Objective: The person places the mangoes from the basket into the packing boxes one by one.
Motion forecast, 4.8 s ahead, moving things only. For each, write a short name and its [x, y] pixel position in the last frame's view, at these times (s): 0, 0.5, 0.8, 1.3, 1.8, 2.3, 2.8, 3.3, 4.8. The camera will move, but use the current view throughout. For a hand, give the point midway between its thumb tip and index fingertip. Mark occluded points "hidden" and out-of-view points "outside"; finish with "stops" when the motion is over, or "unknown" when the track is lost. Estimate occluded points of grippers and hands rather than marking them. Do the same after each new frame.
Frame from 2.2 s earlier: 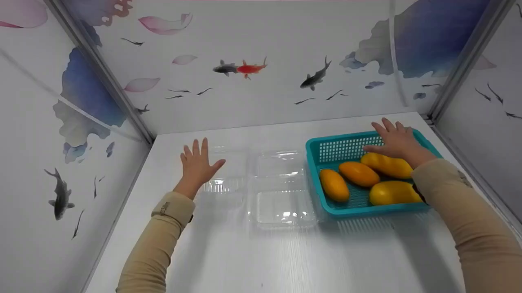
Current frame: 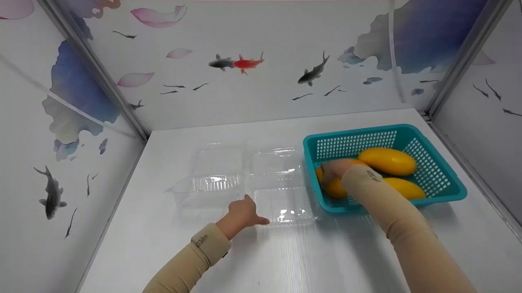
small orange mango: hidden hidden [333, 176] [321, 152] [288, 152] [267, 179] [269, 203] stops

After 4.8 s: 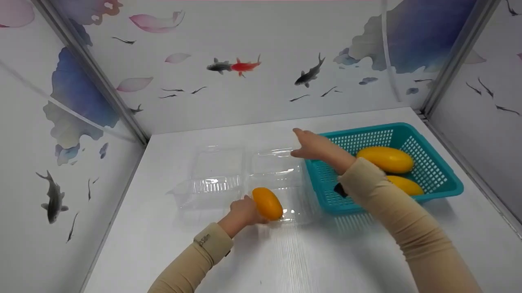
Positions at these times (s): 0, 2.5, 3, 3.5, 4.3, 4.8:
large yellow mango: [402, 186] hidden hidden hidden [305, 162] [280, 180]

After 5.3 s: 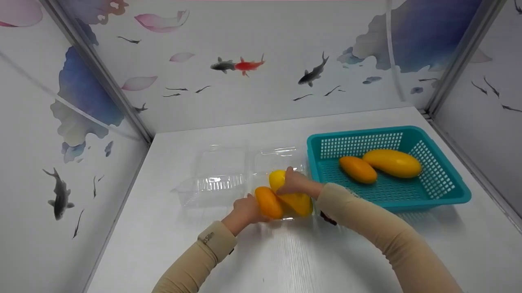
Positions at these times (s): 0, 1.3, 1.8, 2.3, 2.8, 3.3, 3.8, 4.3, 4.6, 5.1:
clear plastic clamshell box: [282, 186] [282, 186] [282, 186] [282, 186] [284, 185] [286, 182] [285, 180] [287, 187] [287, 193] [287, 196]
teal plastic basket: [386, 169] [391, 167] [401, 160] [406, 157] stops
left hand: [267, 212] [266, 210] [266, 209] [265, 208] [266, 208] [265, 207] [266, 206] [256, 203] [250, 204] [254, 209]
right hand: [286, 182] [294, 181] [304, 173] [314, 163] [319, 155] [321, 152] [319, 151] [325, 167] [328, 178] [329, 198]

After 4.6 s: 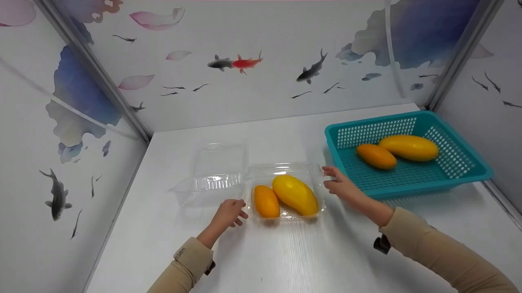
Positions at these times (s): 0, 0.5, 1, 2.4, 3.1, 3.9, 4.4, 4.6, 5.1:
left hand: [248, 204] [253, 208] [257, 212] [261, 208] [261, 208] [261, 209] [258, 206] [258, 205] [265, 206]
right hand: [326, 176] [328, 196] [326, 206] [325, 203] [325, 203] [325, 204] [327, 200] [330, 195] [317, 203]

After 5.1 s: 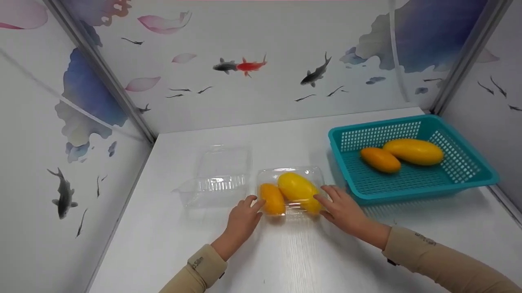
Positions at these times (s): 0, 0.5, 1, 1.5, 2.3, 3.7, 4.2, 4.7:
small orange mango: [272, 199] [272, 199] [271, 188] [270, 170] [273, 158] stops
large yellow mango: [300, 191] [300, 191] [296, 178] [293, 160] [296, 147] stops
clear plastic clamshell box: [290, 193] [290, 193] [290, 181] [287, 163] [290, 151] stops
clear plastic clamshell box: [218, 178] [218, 178] [218, 178] [218, 178] [222, 178] [230, 188] [252, 181] [283, 183]
left hand: [268, 208] [268, 207] [264, 201] [256, 194] [202, 171] [204, 196] [225, 188] [251, 192]
right hand: [320, 205] [310, 208] [308, 196] [305, 177] [305, 162] [270, 187] [301, 147] [360, 124]

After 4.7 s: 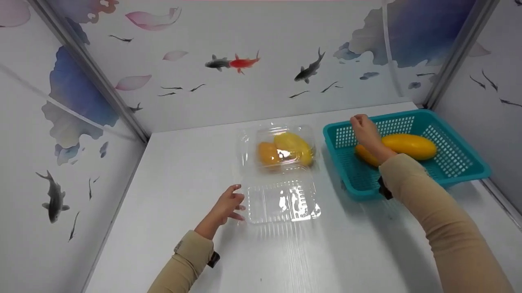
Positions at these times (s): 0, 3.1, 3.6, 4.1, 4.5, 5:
small orange mango: [367, 156] hidden hidden hidden [342, 145] [297, 182]
clear plastic clamshell box: [278, 181] [295, 198] stops
left hand: [246, 191] [265, 214] stops

